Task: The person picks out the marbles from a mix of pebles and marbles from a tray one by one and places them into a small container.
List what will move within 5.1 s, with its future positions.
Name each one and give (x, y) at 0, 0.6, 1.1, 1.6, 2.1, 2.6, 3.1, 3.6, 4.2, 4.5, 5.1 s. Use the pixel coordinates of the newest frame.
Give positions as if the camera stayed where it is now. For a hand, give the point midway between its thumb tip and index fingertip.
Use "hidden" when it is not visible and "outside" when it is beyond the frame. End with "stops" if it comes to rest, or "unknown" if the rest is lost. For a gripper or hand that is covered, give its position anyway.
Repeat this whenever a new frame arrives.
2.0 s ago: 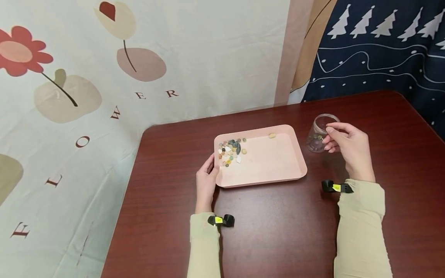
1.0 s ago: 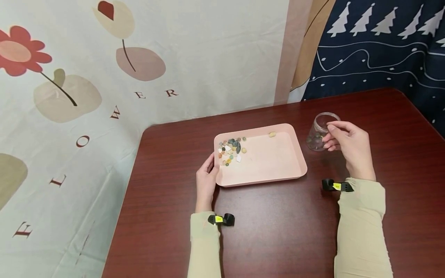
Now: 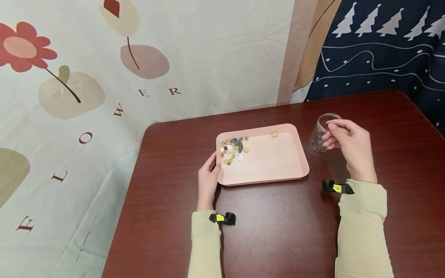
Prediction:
right hand: (324, 125) (308, 128) (291, 132) (277, 136) (264, 140) (253, 138) (247, 135) (244, 138) (242, 139) stops

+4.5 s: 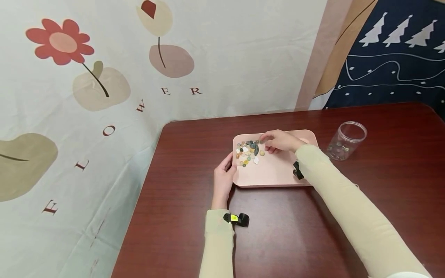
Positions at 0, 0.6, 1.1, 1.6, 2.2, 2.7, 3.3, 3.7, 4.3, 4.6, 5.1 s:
grey glass marble: (262, 142) (262, 142) (263, 143) (263, 143) (265, 143) (265, 140) (266, 137) (266, 140) (272, 144) (277, 144) (285, 144)
right hand: (257, 142) (256, 143) (257, 145) (258, 147) (258, 146) (259, 141) (260, 137) (260, 141) (267, 145) (271, 145) (279, 145)

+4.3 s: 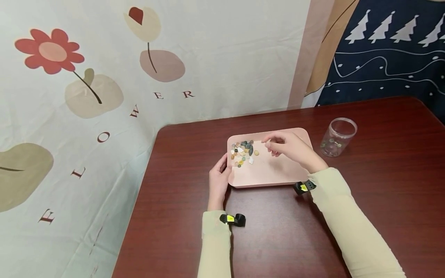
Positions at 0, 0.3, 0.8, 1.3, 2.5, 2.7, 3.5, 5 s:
grey glass marble: (264, 143) (269, 143) (276, 143) (284, 141) (314, 131) (320, 130) (343, 128) (347, 131)
right hand: (259, 144) (263, 144) (271, 144) (280, 142) (308, 132) (314, 131) (338, 129) (343, 131)

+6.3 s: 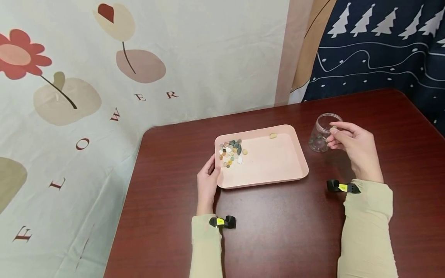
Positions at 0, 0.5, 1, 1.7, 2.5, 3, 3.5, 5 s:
right hand: (327, 128) (328, 127) (330, 125) (334, 124) (321, 123) (306, 125) (292, 128) (246, 136)

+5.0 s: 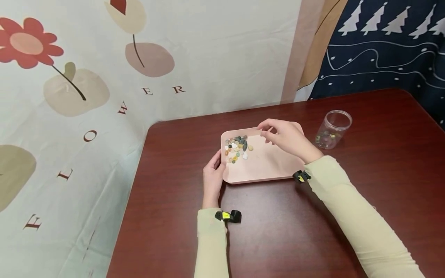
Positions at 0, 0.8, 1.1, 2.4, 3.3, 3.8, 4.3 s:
right hand: (254, 132) (247, 129) (245, 132) (241, 138) (243, 143) stops

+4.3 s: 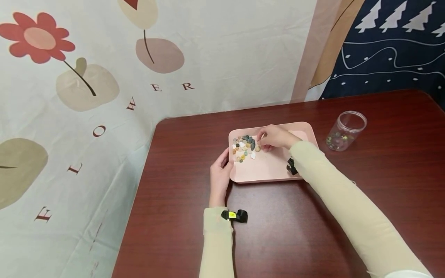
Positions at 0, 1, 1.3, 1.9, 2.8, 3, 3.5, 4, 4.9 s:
translucent glass marble: (259, 141) (257, 139) (259, 139) (262, 143) (270, 144) (272, 143) (279, 137) (288, 133) (322, 123)
right hand: (253, 143) (252, 141) (254, 141) (257, 144) (265, 144) (266, 144) (274, 138) (283, 133) (316, 123)

